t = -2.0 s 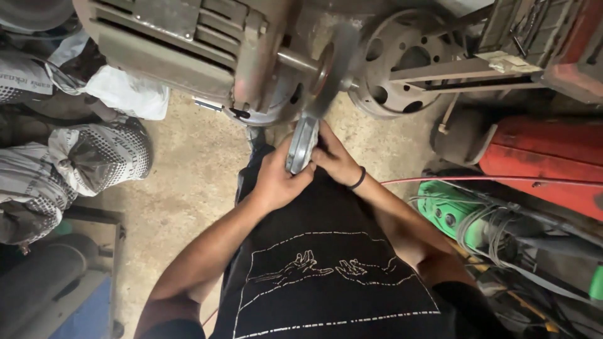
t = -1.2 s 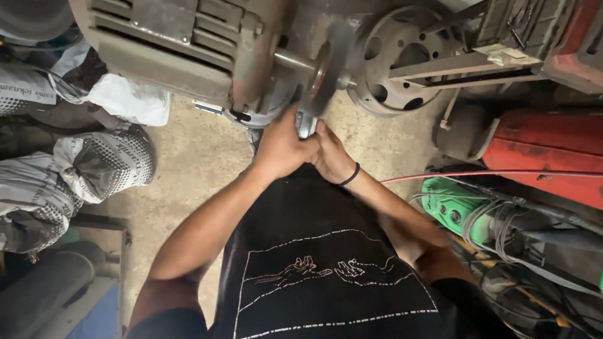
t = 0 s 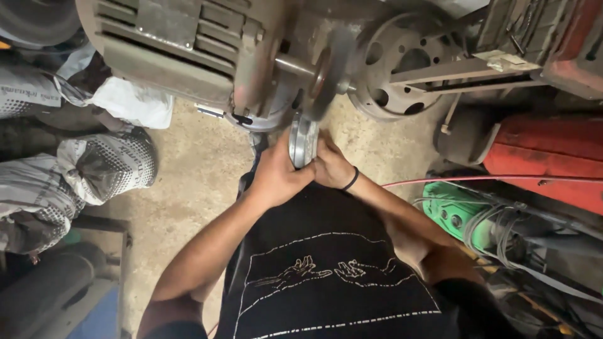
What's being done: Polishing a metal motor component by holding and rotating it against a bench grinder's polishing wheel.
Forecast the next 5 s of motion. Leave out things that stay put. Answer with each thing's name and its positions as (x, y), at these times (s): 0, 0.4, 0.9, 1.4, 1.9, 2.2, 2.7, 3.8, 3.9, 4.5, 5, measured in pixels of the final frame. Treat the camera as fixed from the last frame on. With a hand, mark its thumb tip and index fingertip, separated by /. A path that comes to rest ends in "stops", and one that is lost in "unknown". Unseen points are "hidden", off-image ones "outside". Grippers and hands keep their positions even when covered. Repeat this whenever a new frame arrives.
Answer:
round silver metal motor end cover: (302, 140) (307, 124) (306, 128) (293, 142) (313, 140) (294, 152) (288, 143) (285, 156) (294, 156) (291, 143) (287, 140)
left hand: (319, 162)/(302, 124) (324, 146)/(311, 108) (322, 148)/(308, 112) (298, 161)/(288, 138) (321, 157)/(311, 122) (296, 171)/(289, 134) (288, 155)/(270, 124) (292, 170)/(279, 128) (299, 176)/(295, 143) (297, 138)/(284, 119) (295, 124)/(279, 112)
right hand: (321, 137)/(303, 126) (326, 117)/(288, 152) (322, 118)/(287, 137) (301, 156)/(305, 123) (319, 149)/(328, 126) (300, 170)/(319, 131) (304, 158)/(310, 140) (294, 170)/(306, 147) (299, 172)/(308, 145) (301, 149)/(304, 134) (299, 136)/(300, 126)

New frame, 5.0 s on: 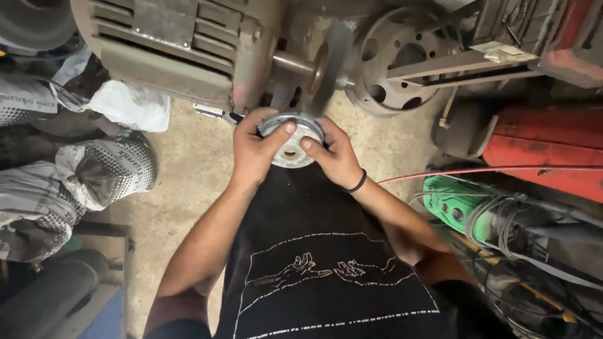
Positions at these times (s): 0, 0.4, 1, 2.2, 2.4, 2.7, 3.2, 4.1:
round silver metal motor end cover: (291, 140) (301, 143) (306, 142) (311, 142) (318, 142) (319, 141) (320, 137) (313, 140)
left hand: (299, 124)/(282, 112) (301, 129)/(285, 118) (295, 141)/(292, 128) (299, 125)/(296, 112) (307, 154)/(290, 106) (318, 142)/(306, 107) (316, 133)/(306, 105) (308, 160)/(299, 123)
right hand: (303, 135)/(304, 126) (313, 140)/(313, 125) (330, 150)/(329, 121) (329, 126)/(326, 115) (340, 126)/(331, 122) (330, 164)/(344, 114) (326, 156)/(343, 104) (326, 157)/(329, 120)

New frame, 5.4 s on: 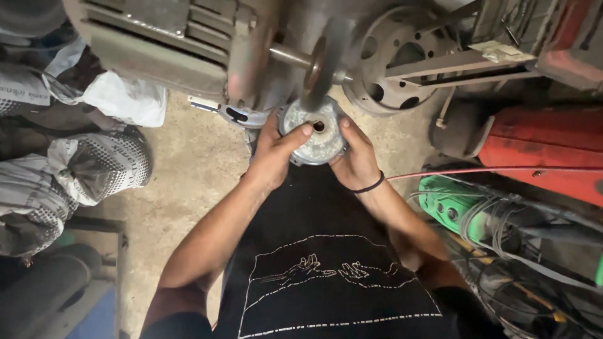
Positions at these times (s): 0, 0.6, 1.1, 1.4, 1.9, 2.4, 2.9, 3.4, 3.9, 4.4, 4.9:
round silver metal motor end cover: (314, 131) (285, 131) (326, 134) (299, 126) (328, 124) (306, 166) (290, 130) (325, 132) (298, 123) (313, 148) (293, 138)
left hand: (314, 124)/(296, 100) (277, 130)/(260, 107) (322, 126)/(309, 100) (291, 127)/(283, 101) (328, 135)/(318, 98) (296, 184)/(312, 140) (310, 153)/(269, 109) (331, 152)/(307, 109) (296, 126)/(270, 100) (303, 164)/(302, 118) (298, 167)/(270, 120)
right hand: (341, 117)/(327, 108) (308, 125)/(300, 115) (348, 134)/(343, 115) (323, 122)/(315, 107) (354, 122)/(346, 110) (329, 158)/(314, 134) (324, 135)/(310, 133) (350, 136)/(344, 137) (319, 121)/(314, 119) (338, 160)/(329, 150) (315, 147)/(306, 125)

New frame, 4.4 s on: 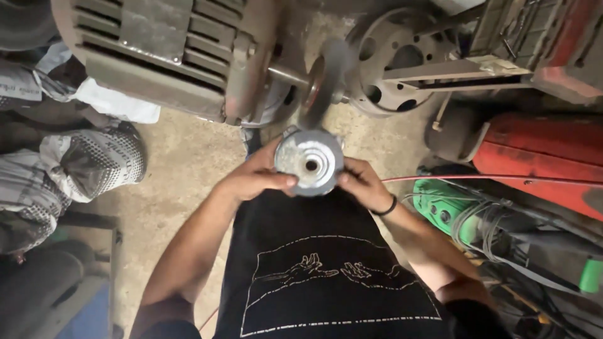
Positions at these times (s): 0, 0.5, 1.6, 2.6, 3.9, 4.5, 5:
round silver metal motor end cover: (309, 162) (290, 152) (309, 136) (297, 149) (316, 133) (308, 130) (301, 130)
left hand: (299, 180)/(299, 131) (294, 182)/(267, 133) (311, 149)/(282, 111) (301, 166)/(267, 125) (317, 142)/(299, 112) (305, 141)/(281, 109) (302, 139)/(277, 113)
right hand: (334, 174)/(325, 162) (312, 161)/(303, 137) (322, 144)/(324, 130) (319, 148)/(316, 124) (342, 132)/(339, 118) (334, 129)/(330, 125) (330, 129)/(322, 125)

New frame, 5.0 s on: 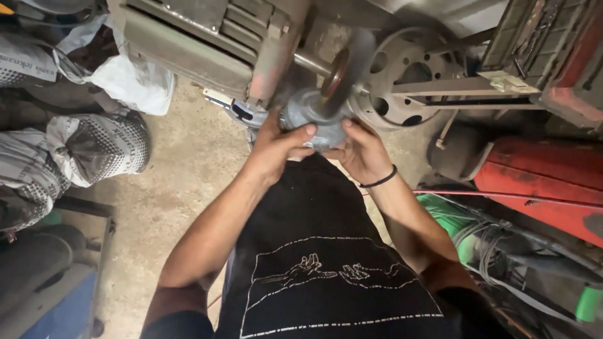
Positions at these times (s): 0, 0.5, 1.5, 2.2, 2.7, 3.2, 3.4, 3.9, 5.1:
round silver metal motor end cover: (317, 120) (314, 113) (323, 130) (323, 122) (309, 145) (295, 164) (303, 161) (342, 141) (357, 112)
left hand: (319, 125)/(293, 103) (318, 119)/(287, 97) (323, 160)/(310, 115) (317, 123)/(308, 108) (302, 152)/(298, 122) (284, 200)/(286, 127) (303, 197)/(302, 137) (341, 164)/(332, 125) (339, 127)/(337, 96)
right hand: (345, 122)/(336, 119) (344, 119)/(341, 119) (347, 125)/(341, 108) (348, 120)/(343, 116) (330, 159)/(332, 144) (315, 188)/(317, 176) (325, 188)/(327, 169) (350, 167)/(377, 110) (358, 136)/(389, 88)

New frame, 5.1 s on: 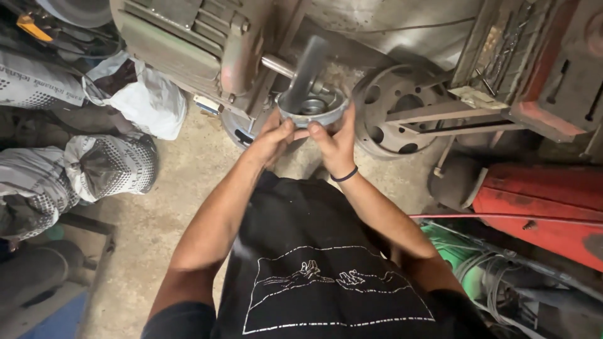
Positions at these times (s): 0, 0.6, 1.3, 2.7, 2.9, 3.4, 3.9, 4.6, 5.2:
round silver metal motor end cover: (314, 106) (306, 108) (309, 113) (311, 121) (307, 113) (310, 105) (311, 120) (309, 100) (307, 103)
left hand: (294, 117)/(300, 97) (298, 130)/(305, 105) (307, 135)/(293, 102) (280, 125)/(287, 108) (279, 121)/(284, 107) (270, 99)/(292, 101) (284, 95)/(296, 98) (297, 121)/(283, 101) (279, 106)/(293, 108)
right hand: (312, 125)/(342, 87) (299, 133)/(350, 95) (337, 118)/(321, 94) (349, 123)/(320, 102) (347, 112)/(319, 94) (309, 119)/(338, 88) (319, 154)/(332, 95) (314, 122)/(329, 81) (280, 131)/(345, 93)

